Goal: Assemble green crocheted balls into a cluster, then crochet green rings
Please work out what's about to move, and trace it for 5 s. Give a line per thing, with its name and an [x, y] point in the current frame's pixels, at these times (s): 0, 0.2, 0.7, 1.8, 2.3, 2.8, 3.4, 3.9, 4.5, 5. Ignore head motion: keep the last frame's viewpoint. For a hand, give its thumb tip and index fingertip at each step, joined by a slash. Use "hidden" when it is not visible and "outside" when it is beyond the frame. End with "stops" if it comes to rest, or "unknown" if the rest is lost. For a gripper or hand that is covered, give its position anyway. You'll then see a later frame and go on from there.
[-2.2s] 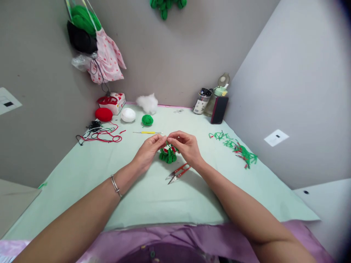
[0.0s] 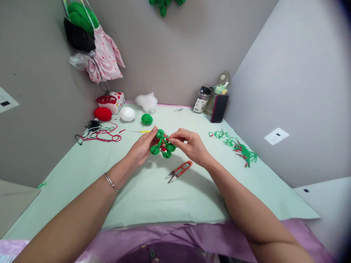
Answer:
green crocheted ball cluster with red trim: [162, 145] [163, 145] [165, 146] [165, 144] [167, 144] [167, 143] [167, 145] [165, 144] [168, 151] [171, 157]
left hand: [158, 126]/[167, 138] [161, 127]/[168, 137] [161, 130]/[166, 133] [163, 132]/[165, 133] [164, 133]/[168, 131] [165, 135]/[168, 131] [165, 136]/[168, 132] [167, 135]/[167, 134] [172, 139]/[173, 143] [177, 146]/[173, 150]
right hand: [170, 140]/[169, 144] [171, 139]/[170, 143] [170, 139]/[169, 143] [170, 139]/[169, 142] [172, 138]/[170, 139] [171, 137]/[170, 139] [171, 138]/[170, 139] [173, 136]/[169, 136] [172, 137]/[172, 140] [179, 129]/[181, 131]

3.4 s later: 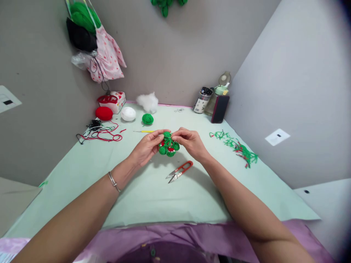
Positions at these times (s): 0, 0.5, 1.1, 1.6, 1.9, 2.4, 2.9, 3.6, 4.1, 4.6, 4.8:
green crocheted ball cluster with red trim: [168, 145] [165, 144] [169, 151] [172, 157] [170, 158] [163, 144] [162, 144] [161, 144] [166, 144] stops
thin metal yarn needle: hidden hidden hidden hidden hidden [175, 132] [172, 138] [171, 138] [172, 139] hidden hidden
left hand: [166, 136]/[169, 132] [168, 134]/[168, 134] [172, 139]/[174, 143] [178, 146]/[174, 150] [176, 145]/[176, 151] [165, 132]/[171, 133] [164, 131]/[169, 131] [166, 132]/[169, 131] [167, 138]/[170, 132] [170, 140]/[171, 133] [170, 141]/[169, 134]
right hand: [172, 138]/[171, 139] [174, 136]/[170, 136] [173, 137]/[173, 140] [180, 129]/[181, 131] [182, 127]/[185, 131] [176, 133]/[177, 135] [175, 138]/[174, 142] [176, 139]/[174, 143] [173, 138]/[173, 141] [173, 139]/[173, 139] [173, 139]/[173, 137]

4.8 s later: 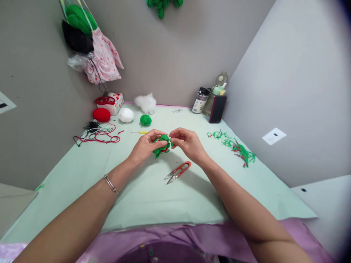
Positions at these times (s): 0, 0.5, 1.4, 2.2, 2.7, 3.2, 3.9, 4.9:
green crocheted ball cluster with red trim: [162, 146] [166, 155] [166, 155] [163, 146] stops
thin metal yarn needle: hidden hidden [192, 123] [169, 141] [170, 142] hidden hidden hidden
left hand: [168, 142]/[167, 135] [174, 150]/[175, 146] [171, 145]/[172, 143] [165, 138]/[167, 133] [166, 144]/[166, 135] [167, 144]/[165, 135] [170, 147]/[167, 139] [168, 146]/[165, 138]
right hand: [170, 140]/[171, 138] [175, 139]/[174, 141] [187, 122]/[188, 123] [173, 141]/[172, 144] [174, 143]/[173, 147] [168, 141]/[170, 144] [172, 144]/[172, 146] [172, 144]/[170, 144]

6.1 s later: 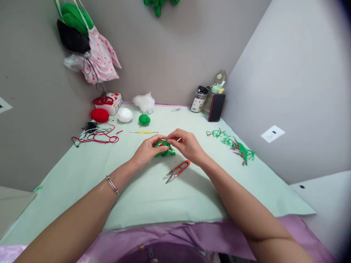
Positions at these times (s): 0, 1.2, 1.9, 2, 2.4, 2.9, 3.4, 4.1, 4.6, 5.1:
green crocheted ball cluster with red trim: [165, 150] [166, 156] [159, 144] [160, 144] [161, 144] [162, 147] [163, 149] [162, 157] [160, 163] [159, 153]
thin metal yarn needle: hidden hidden [167, 138] [167, 138] [167, 139] [168, 141] hidden hidden hidden [176, 135]
left hand: [170, 148]/[169, 141] [173, 149]/[174, 145] [163, 139]/[162, 132] [163, 140]/[162, 132] [163, 143]/[161, 135] [164, 142]/[165, 136] [167, 141]/[166, 136] [171, 149]/[168, 146] [172, 150]/[171, 147] [163, 140]/[165, 136]
right hand: [170, 141]/[168, 142] [182, 124]/[184, 127] [171, 139]/[169, 142] [171, 139]/[169, 143] [167, 141]/[166, 144] [171, 141]/[169, 144] [170, 143]/[167, 141] [171, 139]/[170, 141] [177, 130]/[182, 134] [181, 150]/[179, 151]

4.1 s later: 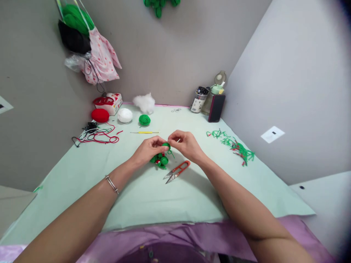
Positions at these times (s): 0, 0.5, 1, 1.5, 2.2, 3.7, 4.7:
green crocheted ball cluster with red trim: [161, 157] [159, 164] [158, 153] [156, 148] [159, 148] [164, 153] [159, 146]
orange-handled thread snips: [177, 172] [177, 172] [177, 172] [173, 162] [169, 136] [170, 158] [170, 158]
left hand: [171, 149]/[167, 146] [171, 150]/[170, 147] [163, 140]/[165, 136] [158, 139]/[159, 125] [162, 143]/[164, 128] [164, 142]/[170, 136] [157, 135]/[155, 132]
right hand: [171, 140]/[170, 141] [177, 131]/[181, 134] [180, 151]/[179, 151] [176, 160]/[176, 162] [172, 138]/[170, 142] [175, 133]/[167, 126] [160, 145]/[160, 146]

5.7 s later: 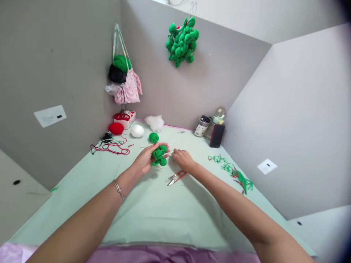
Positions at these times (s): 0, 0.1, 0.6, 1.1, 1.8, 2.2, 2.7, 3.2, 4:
green crocheted ball cluster with red trim: [160, 156] [160, 156] [166, 199] [168, 197] [168, 154] [178, 150] [184, 141] [170, 151] [179, 146]
left hand: [161, 143]/[167, 145] [161, 144]/[167, 145] [168, 152]/[172, 154] [172, 153]/[177, 161] [167, 147]/[174, 150] [167, 144]/[172, 148] [175, 151]/[170, 148] [174, 149]/[174, 147] [174, 151]/[170, 140]
right hand: [176, 158]/[174, 160] [181, 158]/[179, 160] [177, 158]/[178, 163] [170, 186]/[166, 191] [176, 145]/[170, 143] [178, 138]/[179, 140] [186, 130]/[186, 132] [178, 136]/[178, 138] [180, 132]/[181, 135]

